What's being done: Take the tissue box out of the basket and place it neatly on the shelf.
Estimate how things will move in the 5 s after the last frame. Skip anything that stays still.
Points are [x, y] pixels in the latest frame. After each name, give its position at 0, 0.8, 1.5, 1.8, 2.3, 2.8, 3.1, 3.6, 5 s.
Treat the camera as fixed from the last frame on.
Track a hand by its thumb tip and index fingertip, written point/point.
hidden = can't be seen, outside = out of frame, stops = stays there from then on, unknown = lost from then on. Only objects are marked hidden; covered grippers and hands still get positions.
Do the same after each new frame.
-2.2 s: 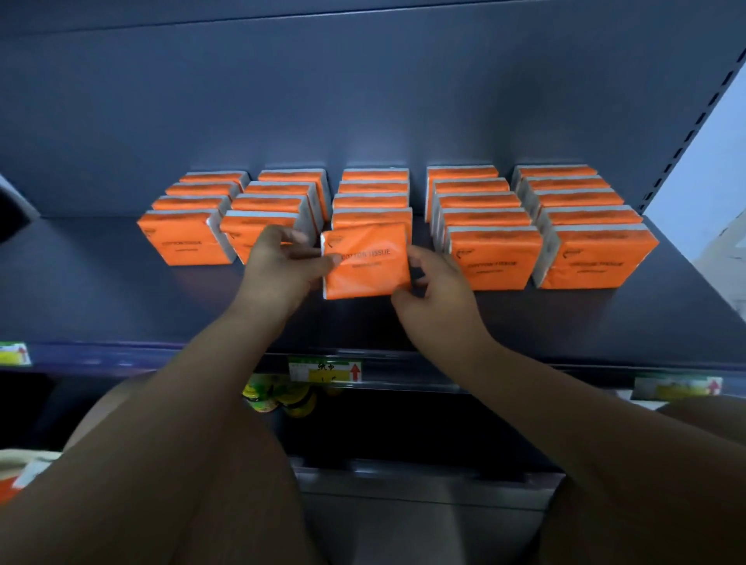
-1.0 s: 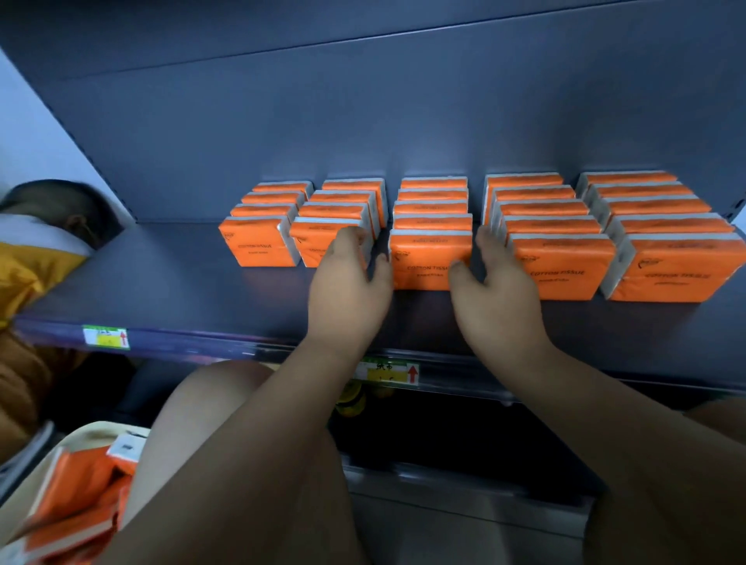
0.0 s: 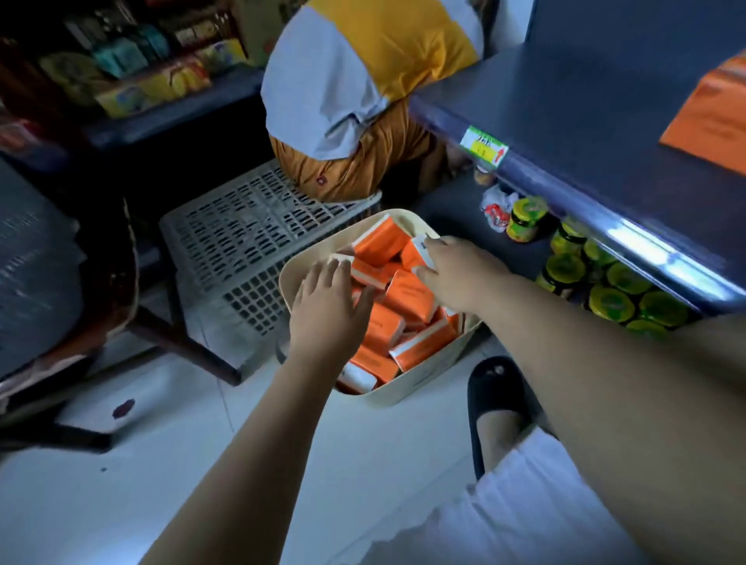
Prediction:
orange tissue pack: [418, 254] [412, 256] [576, 157] outside outside outside outside stops
orange tissue pack: [380, 240] [393, 236] [518, 105] outside [738, 135] [674, 143] [696, 147] [720, 140] [705, 137]
left hand: [369, 286]/[341, 264] [378, 246]/[378, 229] [514, 117]/[500, 91] outside [718, 141]/outside [659, 148]/[691, 106] [678, 152]/[731, 104] [695, 135]/[730, 70] [715, 112]/[672, 75]
right hand: [414, 267]/[430, 245] [423, 262]/[425, 252] [617, 135]/[620, 104] outside outside outside outside [728, 203]/outside [740, 156]/outside

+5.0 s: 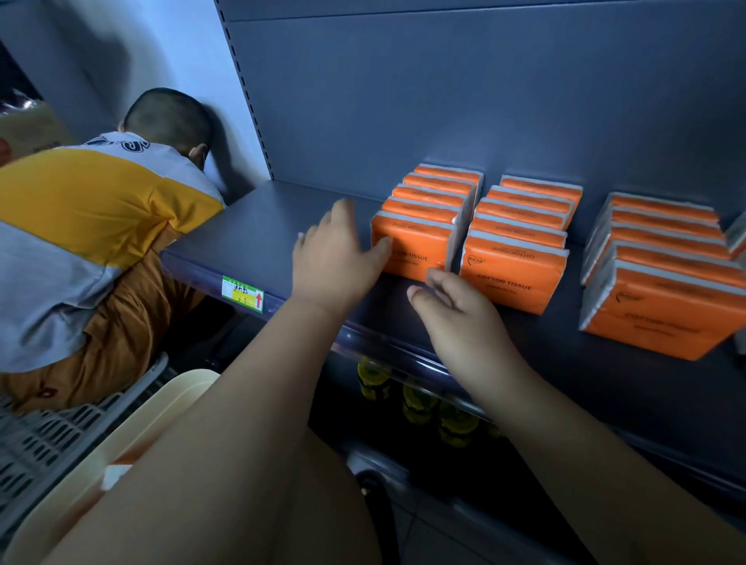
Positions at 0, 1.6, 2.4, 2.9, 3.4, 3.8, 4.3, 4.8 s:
orange tissue pack: hidden [248, 538] [249, 420] [499, 350] outside outside outside outside
orange tissue pack: hidden [192, 560] [150, 433] [475, 302] outside outside outside outside
left hand: [390, 241]/[353, 215] [198, 541]/[203, 489] [147, 448]/[139, 409] [435, 324]/[423, 272] [712, 368]/[715, 311] outside outside outside
right hand: [411, 282]/[427, 260] [209, 523]/[254, 494] [255, 407]/[260, 386] [550, 358]/[552, 318] outside outside outside outside

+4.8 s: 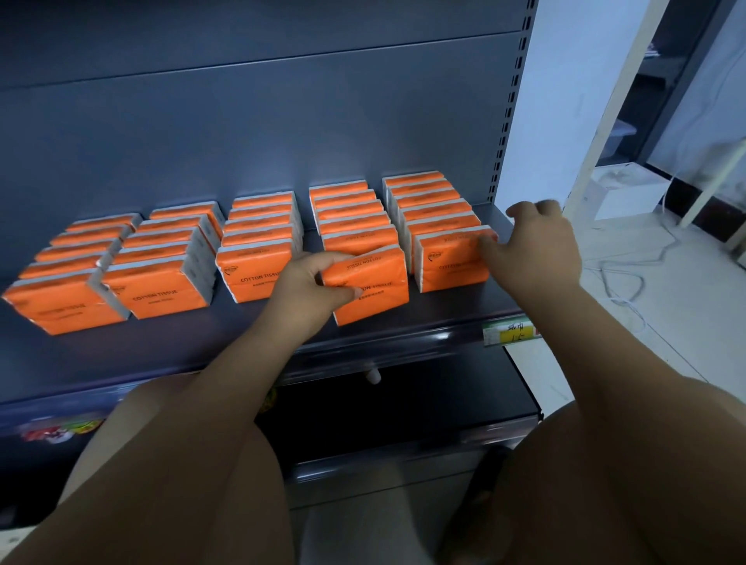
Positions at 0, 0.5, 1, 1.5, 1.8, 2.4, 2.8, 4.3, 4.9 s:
orange tissue pack: [367, 283] [361, 273] [365, 271] [360, 267] [357, 266] [358, 269] [337, 274] stops
left hand: [361, 293]/[359, 257] [347, 295]/[334, 243] [340, 288]/[334, 256] [335, 280]/[329, 261] [334, 280]/[326, 258] [336, 283]/[327, 272] [285, 289]/[253, 275] outside outside
right hand: [492, 233]/[513, 219] [388, 293]/[390, 252] [385, 303]/[386, 263] [363, 307]/[390, 261] [359, 307]/[388, 258] [372, 293]/[386, 296] [293, 281]/[309, 288] outside outside

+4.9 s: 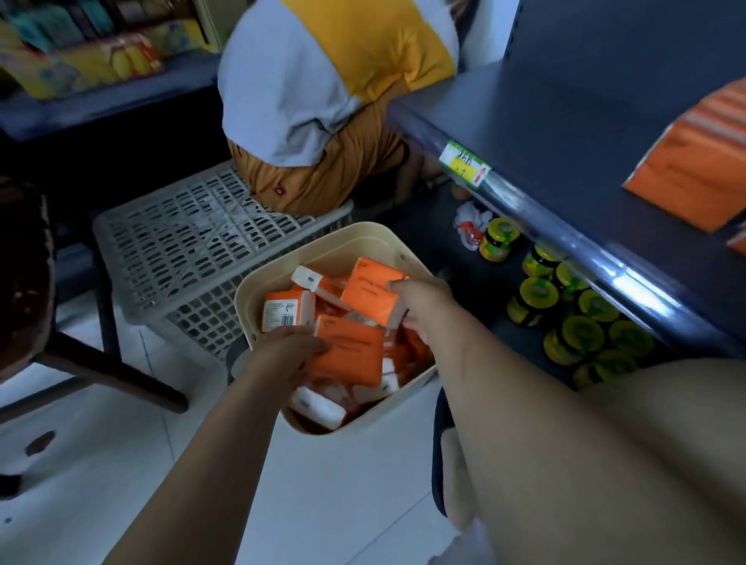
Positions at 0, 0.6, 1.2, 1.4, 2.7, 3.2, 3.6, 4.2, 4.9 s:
orange tissue pack: [375, 291] [663, 148] outside outside outside outside stops
orange tissue pack: [346, 350] [552, 243] outside outside outside outside outside outside outside
left hand: [337, 345]/[321, 333] [541, 260]/[528, 222] outside outside outside outside outside outside [530, 289]/[484, 191]
right hand: [382, 285]/[396, 291] outside outside outside outside outside outside outside [672, 265]/[662, 165]

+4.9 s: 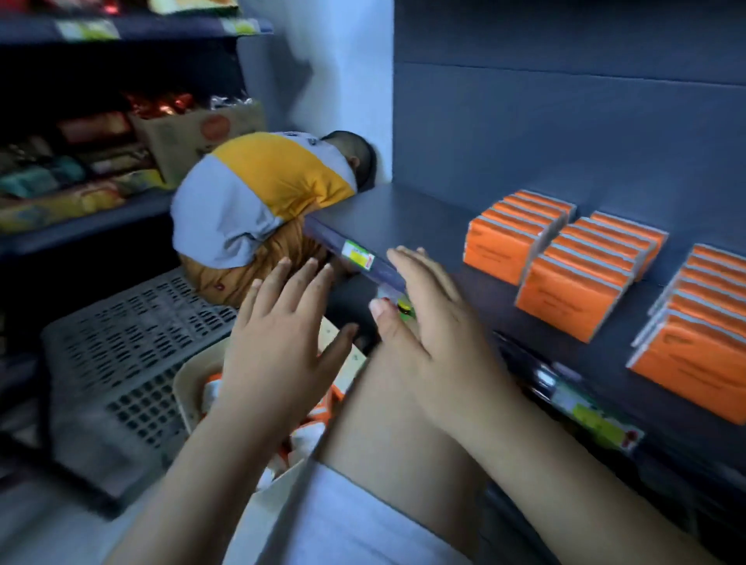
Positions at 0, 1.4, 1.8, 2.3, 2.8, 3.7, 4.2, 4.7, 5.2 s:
orange tissue pack: hidden [225, 384] [220, 363] [257, 284] [442, 201] [482, 260] [495, 261] [490, 260] [488, 262]
orange tissue pack: hidden [241, 354] [267, 343] [317, 266] [544, 237] [620, 212] [608, 240] [615, 248] [624, 265]
left hand: [349, 327]/[323, 272] [250, 381]/[220, 363] [217, 370]/[200, 353] [252, 292]/[233, 280] [428, 207]/[403, 206] [471, 254]/[484, 235] [480, 257]/[505, 239] [478, 255]/[478, 233] [507, 217]/[518, 210]
right hand: [378, 299]/[389, 252] [251, 374]/[240, 353] [277, 336]/[284, 329] [337, 267]/[337, 264] [567, 235]/[565, 231] [631, 231]/[631, 232] [630, 224]/[625, 249] [637, 230]/[630, 257] [639, 249]/[643, 277]

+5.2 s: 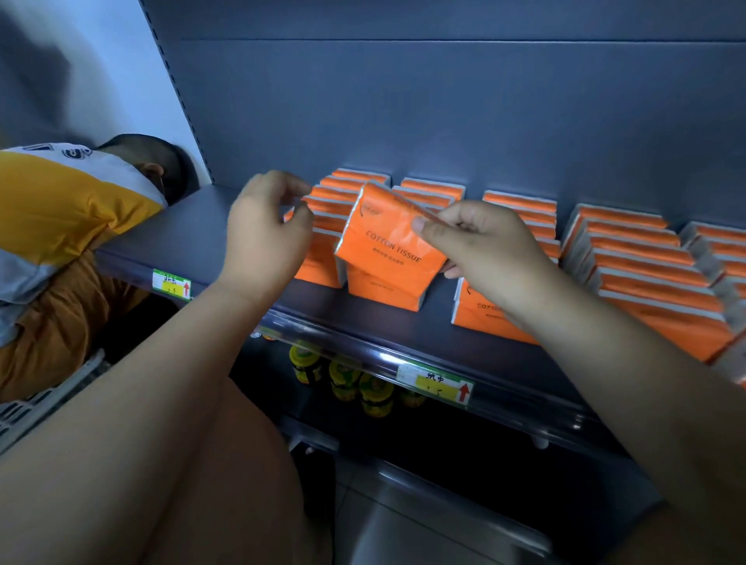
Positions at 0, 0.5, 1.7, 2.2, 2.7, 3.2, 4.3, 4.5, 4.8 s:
orange tissue pack: [393, 241] [616, 315] outside outside hidden hidden hidden hidden hidden
orange tissue pack: hidden hidden hidden hidden hidden outside [38, 493] [9, 493] outside
orange tissue pack: hidden hidden hidden hidden hidden [74, 470] [106, 428] [110, 423] [82, 377]
left hand: [295, 208]/[307, 197] [546, 284]/[546, 267] outside [665, 387]/[632, 347] outside [40, 534]/[24, 518] [60, 490]/[40, 492] [29, 480]/[21, 484] outside
right hand: [413, 218]/[429, 242] [614, 276]/[624, 277] outside [737, 357]/[738, 300] outside/[11, 309] [98, 466]/[132, 454] unknown

